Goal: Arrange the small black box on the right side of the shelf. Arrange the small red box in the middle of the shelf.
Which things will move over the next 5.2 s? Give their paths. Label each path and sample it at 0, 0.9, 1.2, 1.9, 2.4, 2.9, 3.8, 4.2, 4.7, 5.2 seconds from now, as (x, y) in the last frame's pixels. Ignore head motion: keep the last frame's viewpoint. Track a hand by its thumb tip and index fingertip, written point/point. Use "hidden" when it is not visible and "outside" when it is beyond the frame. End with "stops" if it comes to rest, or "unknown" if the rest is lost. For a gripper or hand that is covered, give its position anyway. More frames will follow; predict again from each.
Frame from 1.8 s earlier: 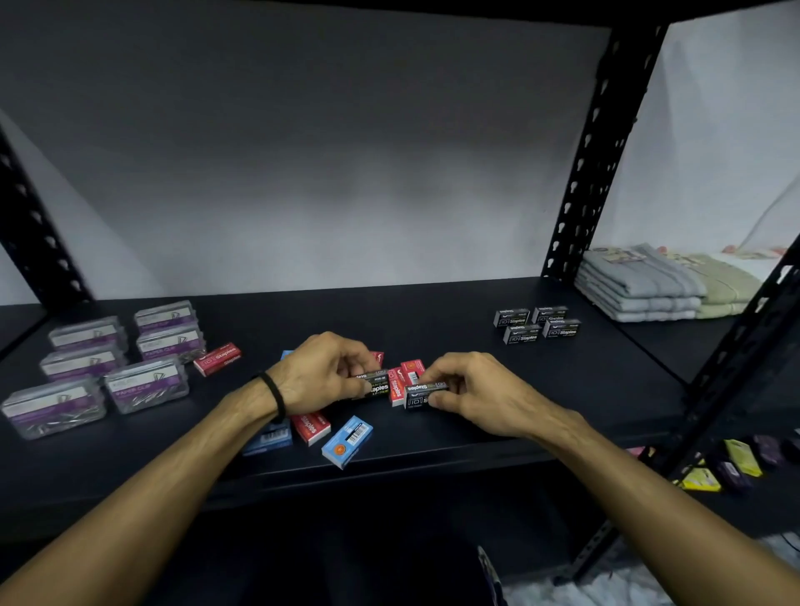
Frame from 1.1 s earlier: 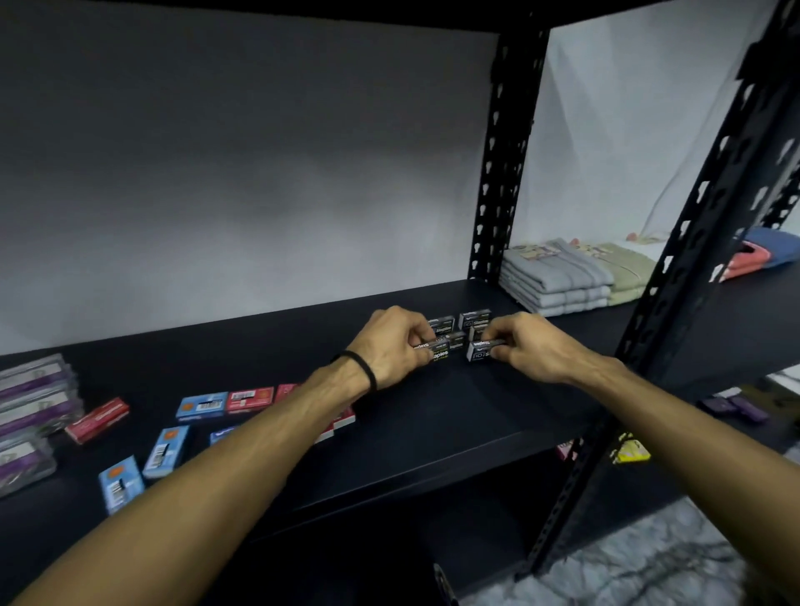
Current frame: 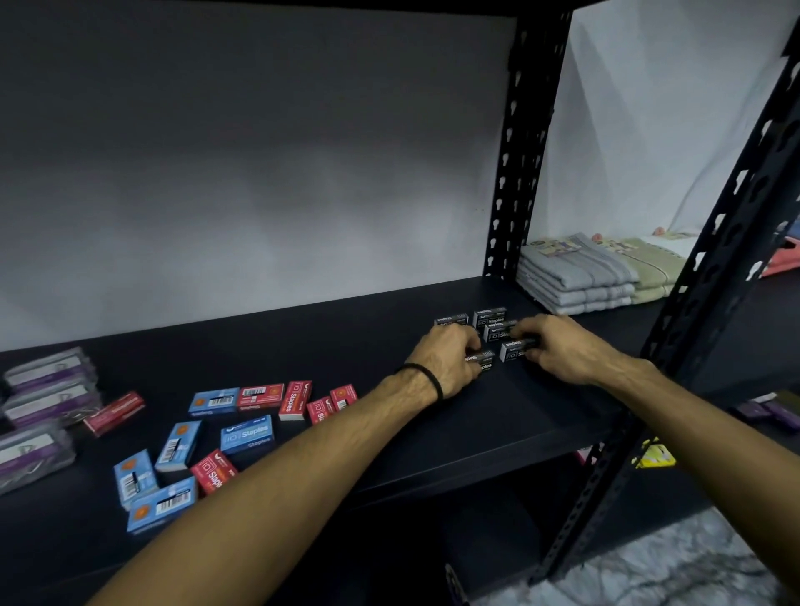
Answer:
small black staple box: (481, 361) (467, 366) stops
small red staple box: (321, 410) (321, 410) (321, 410) (316, 420) (306, 420) (310, 410) (311, 404) (314, 404) (335, 356) (349, 333)
small red staple box: (344, 397) (344, 397) (344, 397) (352, 408) (358, 400) (366, 400) (367, 390) (372, 394) (381, 350) (384, 333)
left hand: (479, 362)/(478, 343) (334, 365)/(329, 344) (325, 412)/(325, 379) (328, 422)/(332, 386) (321, 424)/(310, 406) (312, 408)/(327, 386) (315, 404)/(327, 383) (316, 401)/(328, 382) (335, 357)/(341, 346) (348, 336)/(351, 324)
right hand: (531, 351)/(511, 339) (391, 358)/(390, 338) (353, 391)/(335, 377) (370, 408)/(342, 381) (368, 397)/(373, 405) (370, 379)/(363, 382) (369, 399)/(370, 392) (378, 400)/(369, 395) (397, 348)/(383, 349) (398, 331)/(388, 334)

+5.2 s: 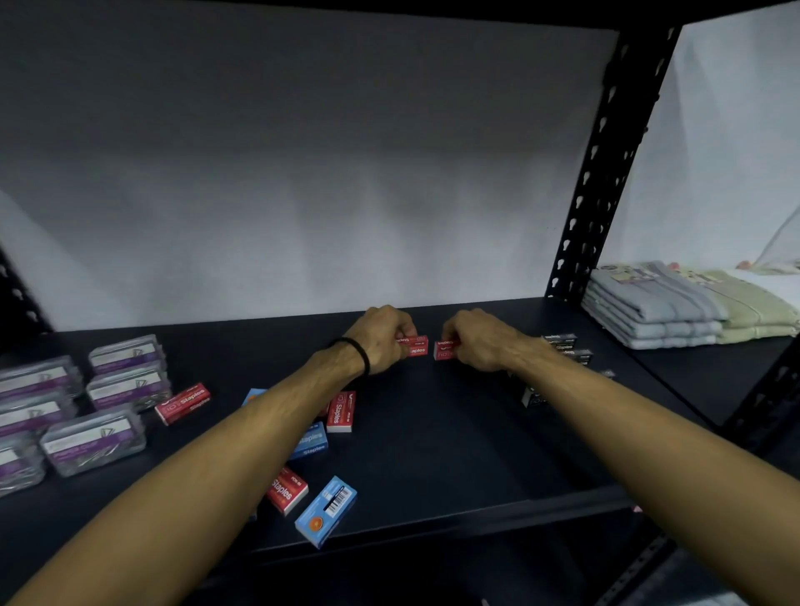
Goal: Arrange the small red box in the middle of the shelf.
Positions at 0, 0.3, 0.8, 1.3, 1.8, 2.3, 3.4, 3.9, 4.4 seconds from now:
small red staple box: hidden hidden (314, 404) (314, 404) (314, 404) (320, 397) (317, 390) (309, 387) (301, 393)
small red staple box: (341, 411) (341, 411) (341, 411) (341, 411) (341, 411) (355, 397) (363, 401) stops
left hand: (409, 349)/(413, 336) (405, 353)/(409, 343) (407, 353)/(403, 327) (354, 347)/(348, 318) (305, 397)/(313, 376) (314, 397)/(319, 387) (323, 393)/(332, 371) (306, 390)/(325, 362) (302, 400)/(312, 379)
right hand: (460, 348)/(451, 351) (456, 346)/(450, 351) (458, 347)/(446, 331) (410, 348)/(409, 333) (325, 394)/(357, 392) (352, 401)/(352, 375) (379, 408)/(356, 382) (371, 406)/(355, 388) (369, 403)/(355, 388)

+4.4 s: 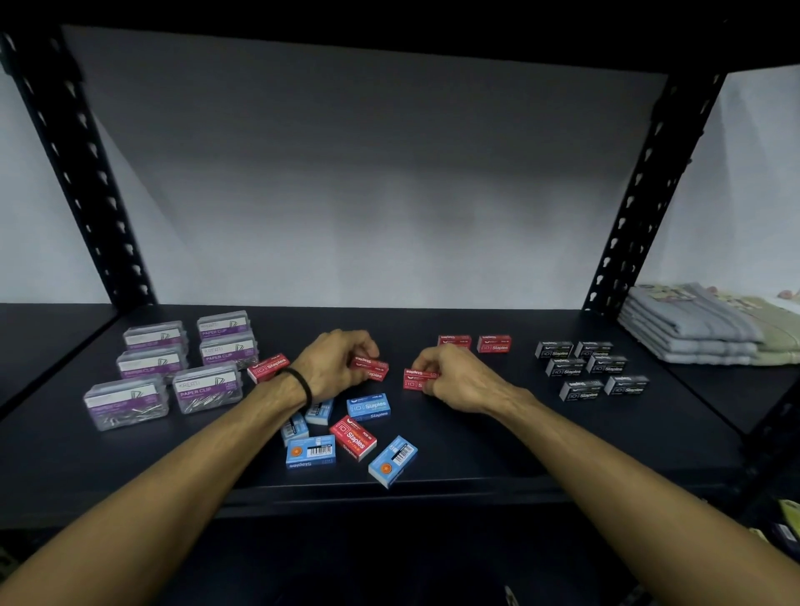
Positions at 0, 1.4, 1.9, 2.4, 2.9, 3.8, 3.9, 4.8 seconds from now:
small red staple box: (369, 367) (444, 355) (461, 358) stops
small red staple box: (420, 379) (489, 353) (498, 359) (496, 358) (497, 359) stops
small red staple box: (268, 367) (268, 367) (268, 367) (268, 367) (268, 367) hidden hidden (290, 372)
left hand: (368, 374)/(377, 358) (440, 359)/(444, 347) (453, 360)/(460, 350) (455, 362)/(461, 350) (439, 349)/(440, 328) (300, 357)/(302, 335) (293, 361)/(296, 337) (291, 371)/(301, 352)
right hand: (425, 383)/(412, 370) (506, 355)/(491, 355) (515, 356)/(500, 357) (514, 357)/(499, 359) (504, 354)/(498, 346) (359, 389)/(360, 379) (348, 404)/(355, 393) (342, 422)/(342, 392)

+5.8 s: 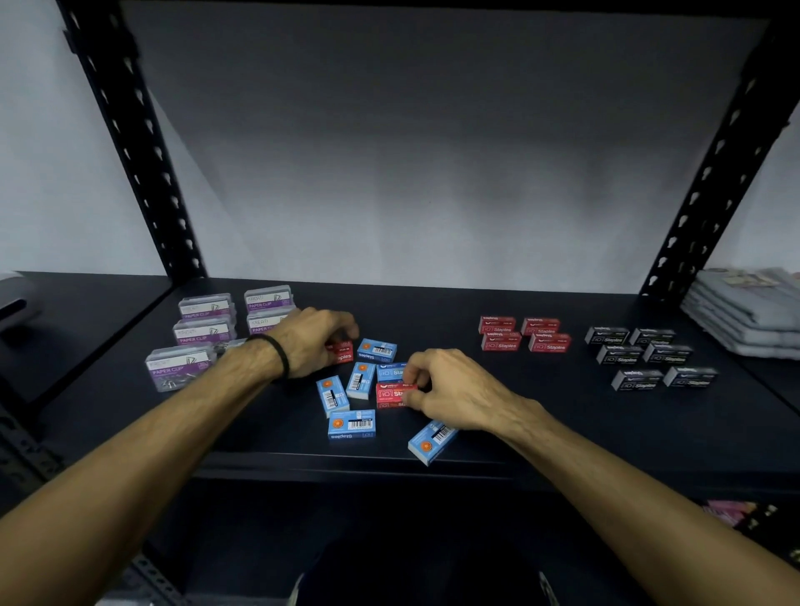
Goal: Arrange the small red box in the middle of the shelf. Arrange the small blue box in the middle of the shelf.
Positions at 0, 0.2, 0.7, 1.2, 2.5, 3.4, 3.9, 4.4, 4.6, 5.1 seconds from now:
small red staple box: (340, 351) (340, 355) (341, 353) (388, 324) (515, 361) stops
small red staple box: (395, 395) (397, 396) (400, 397) (473, 357) (559, 363) stops
small blue staple box: (391, 372) (391, 372) (391, 372) (391, 372) (391, 372) (391, 372) (392, 371) (402, 373) (404, 373) (409, 367)
left hand: (341, 354)/(357, 333) (342, 356)/(358, 341) (336, 351)/(362, 335) (383, 324)/(394, 311) (503, 362)/(519, 343) (377, 339)/(382, 323) (376, 351)/(385, 338) (377, 333)/(388, 326) (369, 324)/(383, 322) (373, 325)/(383, 318)
right hand: (401, 393)/(404, 381) (400, 396)/(402, 380) (400, 401)/(397, 384) (478, 360)/(469, 354) (571, 366)/(561, 368) (449, 341)/(452, 328) (395, 365)/(391, 352) (403, 370)/(401, 359) (403, 373)/(404, 360) (414, 379)/(402, 343)

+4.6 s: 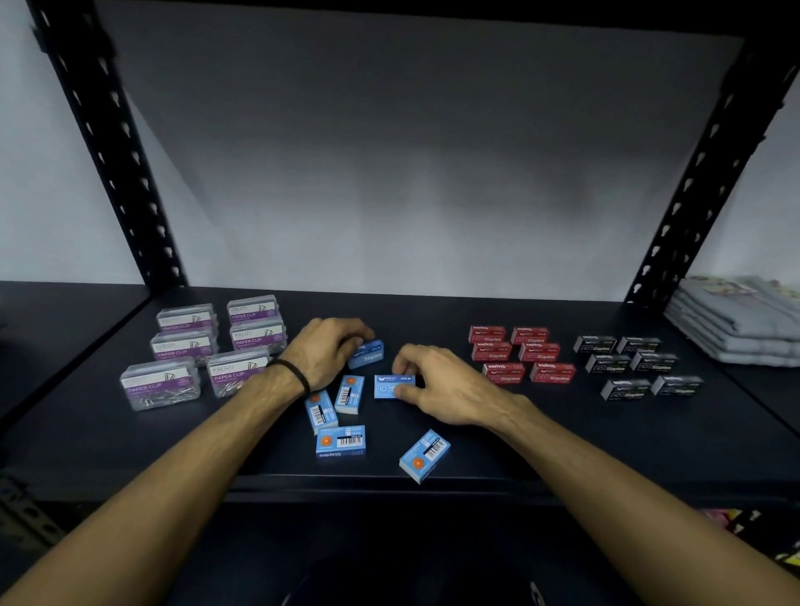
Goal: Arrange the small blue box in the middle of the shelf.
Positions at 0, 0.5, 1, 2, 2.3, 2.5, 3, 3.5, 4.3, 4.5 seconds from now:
small blue staple box: (365, 354) (366, 355) (367, 342) (381, 334) stops
small blue staple box: (394, 386) (399, 380) (411, 356) (417, 335) stops
small blue staple box: (340, 440) (340, 440) (340, 440) (340, 440) (340, 440) (340, 440) (340, 440) (351, 435) (351, 418) (353, 417)
small blue staple box: (424, 455) (424, 455) (424, 455) (424, 455) (424, 455) (424, 455) (424, 455) (421, 451) (414, 429) (414, 429)
left hand: (357, 335)/(371, 333) (362, 336)/(371, 329) (366, 342)/(372, 330) (378, 333)/(386, 327) (384, 336)/(389, 304) (381, 334)/(385, 294) (382, 385)/(386, 362) (365, 444)/(369, 421) (341, 389)/(370, 387) (355, 403)/(370, 388)
right hand: (392, 386)/(394, 372) (404, 392)/(392, 354) (416, 357)/(409, 349) (430, 334)/(421, 329) (428, 333)/(416, 301) (415, 341)/(406, 313) (408, 412)/(396, 394) (420, 467)/(406, 435) (408, 414)/(402, 413) (413, 406)/(406, 406)

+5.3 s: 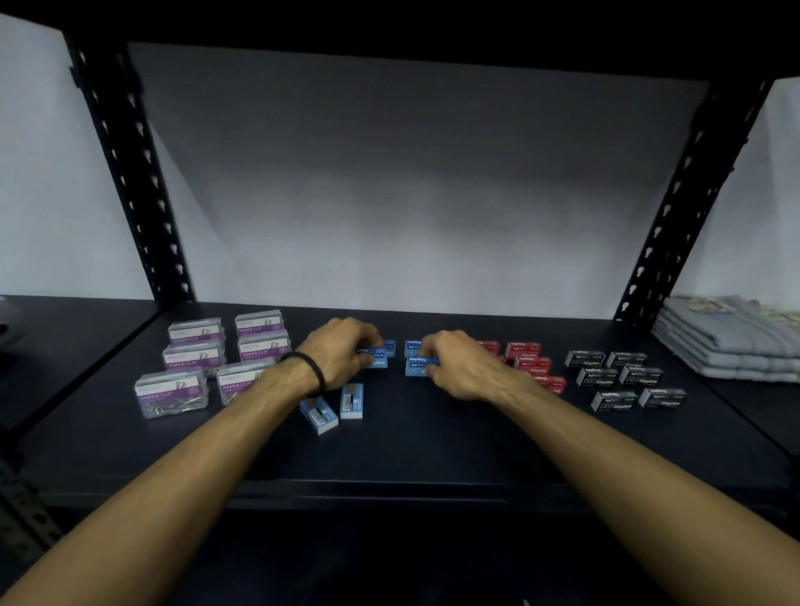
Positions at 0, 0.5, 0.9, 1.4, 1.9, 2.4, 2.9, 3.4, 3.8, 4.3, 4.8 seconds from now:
small blue staple box: (319, 415) (319, 415) (319, 415) (319, 415) (319, 415) (326, 419) (336, 407) (331, 402) (332, 401) (340, 398) (358, 391)
small blue staple box: (351, 400) (351, 400) (351, 400) (351, 400) (351, 400) (361, 407) (384, 413) (379, 402) (385, 399) (399, 393) (417, 392)
left hand: (373, 357)/(380, 346) (381, 359)/(388, 348) (381, 360)/(389, 348) (376, 356)/(378, 331) (333, 395)/(340, 368) (320, 423)/(340, 393) (332, 402)/(339, 394) (326, 387)/(339, 378) (327, 391)/(336, 378) (338, 393)/(349, 380) (356, 387)/(366, 377)
right hand: (433, 364)/(423, 360) (430, 362)/(421, 360) (433, 363)/(423, 361) (422, 356)/(425, 342) (366, 396)/(354, 367) (375, 406)/(350, 383) (385, 414)/(378, 397) (385, 394)/(381, 399) (394, 385)/(385, 378) (408, 396)/(406, 392) (414, 397)/(414, 392)

